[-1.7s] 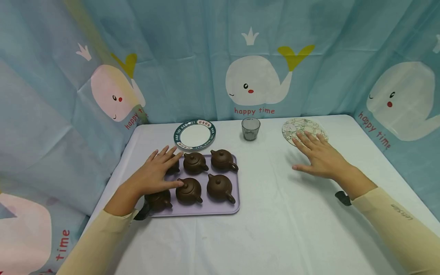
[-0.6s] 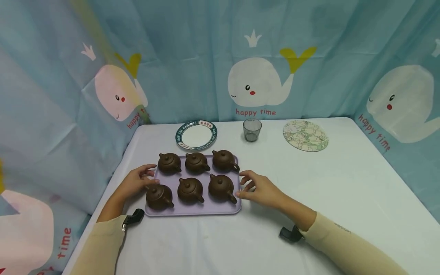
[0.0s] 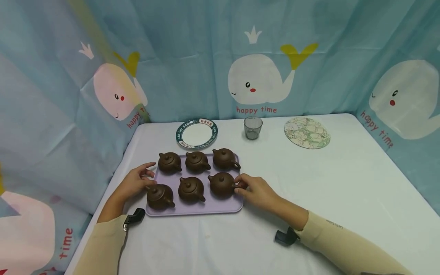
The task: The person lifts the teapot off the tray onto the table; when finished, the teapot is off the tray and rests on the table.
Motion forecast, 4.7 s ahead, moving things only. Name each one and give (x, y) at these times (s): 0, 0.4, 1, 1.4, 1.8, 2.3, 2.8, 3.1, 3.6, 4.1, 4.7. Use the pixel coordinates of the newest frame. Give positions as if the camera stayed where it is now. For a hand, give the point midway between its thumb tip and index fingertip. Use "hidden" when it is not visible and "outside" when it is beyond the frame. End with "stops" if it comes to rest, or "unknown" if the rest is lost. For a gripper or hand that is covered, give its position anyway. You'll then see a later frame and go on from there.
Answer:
brown clay teapot: (222, 184) (223, 184) (230, 181) (248, 175) (262, 161) stops
right hand: (231, 189) (231, 189) (242, 186) (261, 180) (272, 167) (269, 163) (266, 157) (243, 166) (229, 163) (228, 162) (233, 162)

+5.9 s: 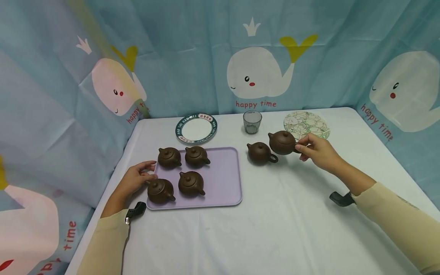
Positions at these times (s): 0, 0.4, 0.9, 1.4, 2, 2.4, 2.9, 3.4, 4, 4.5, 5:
brown clay teapot: (282, 142) (292, 144) (292, 147) stops
right hand: (294, 146) (303, 148) (302, 150) (299, 153) (299, 152) (291, 143) (235, 149) (203, 160) (198, 160) (199, 159) (202, 156)

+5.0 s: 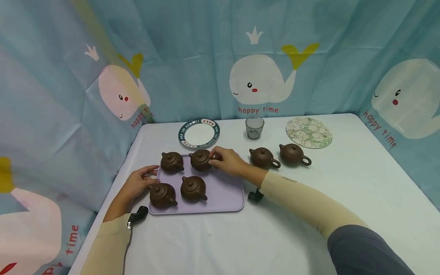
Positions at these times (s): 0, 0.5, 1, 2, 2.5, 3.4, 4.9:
brown clay teapot: (201, 160) (214, 158) (234, 156) (307, 141) (325, 150) (327, 155) (326, 156)
right hand: (205, 160) (218, 159) (240, 157) (318, 145) (337, 155) (338, 159) (253, 156)

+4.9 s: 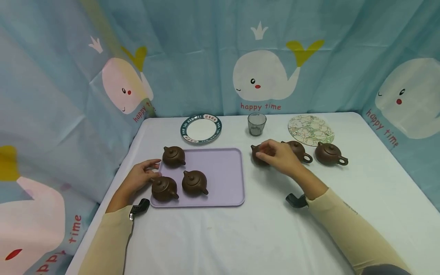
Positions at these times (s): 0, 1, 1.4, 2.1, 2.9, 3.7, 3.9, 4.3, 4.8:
brown clay teapot: (195, 183) (195, 183) (191, 185) (190, 183) (229, 174) (262, 185) (264, 186) stops
right hand: (255, 152) (197, 195) (196, 189) (196, 183) (236, 178) (271, 191) (274, 192) stops

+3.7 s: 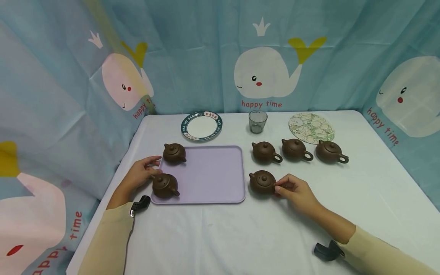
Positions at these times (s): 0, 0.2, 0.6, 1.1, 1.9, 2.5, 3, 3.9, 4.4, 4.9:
right hand: (272, 189) (275, 190) (275, 190) (277, 188) (277, 189) (253, 174) (184, 188) (166, 187) (169, 183) (172, 183)

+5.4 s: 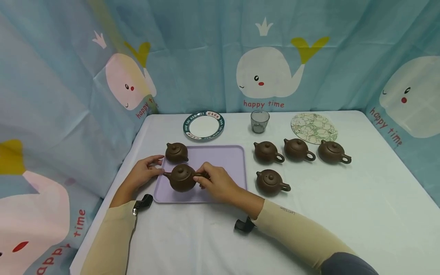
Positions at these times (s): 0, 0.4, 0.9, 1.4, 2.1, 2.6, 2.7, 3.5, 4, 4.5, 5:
brown clay teapot: (183, 178) (204, 175) (231, 170) (268, 164) (303, 171) (306, 180) stops
right hand: (190, 179) (212, 177) (241, 174) (281, 169) (315, 178) (318, 185) (318, 185) (319, 188) (310, 171) (254, 164) (197, 168)

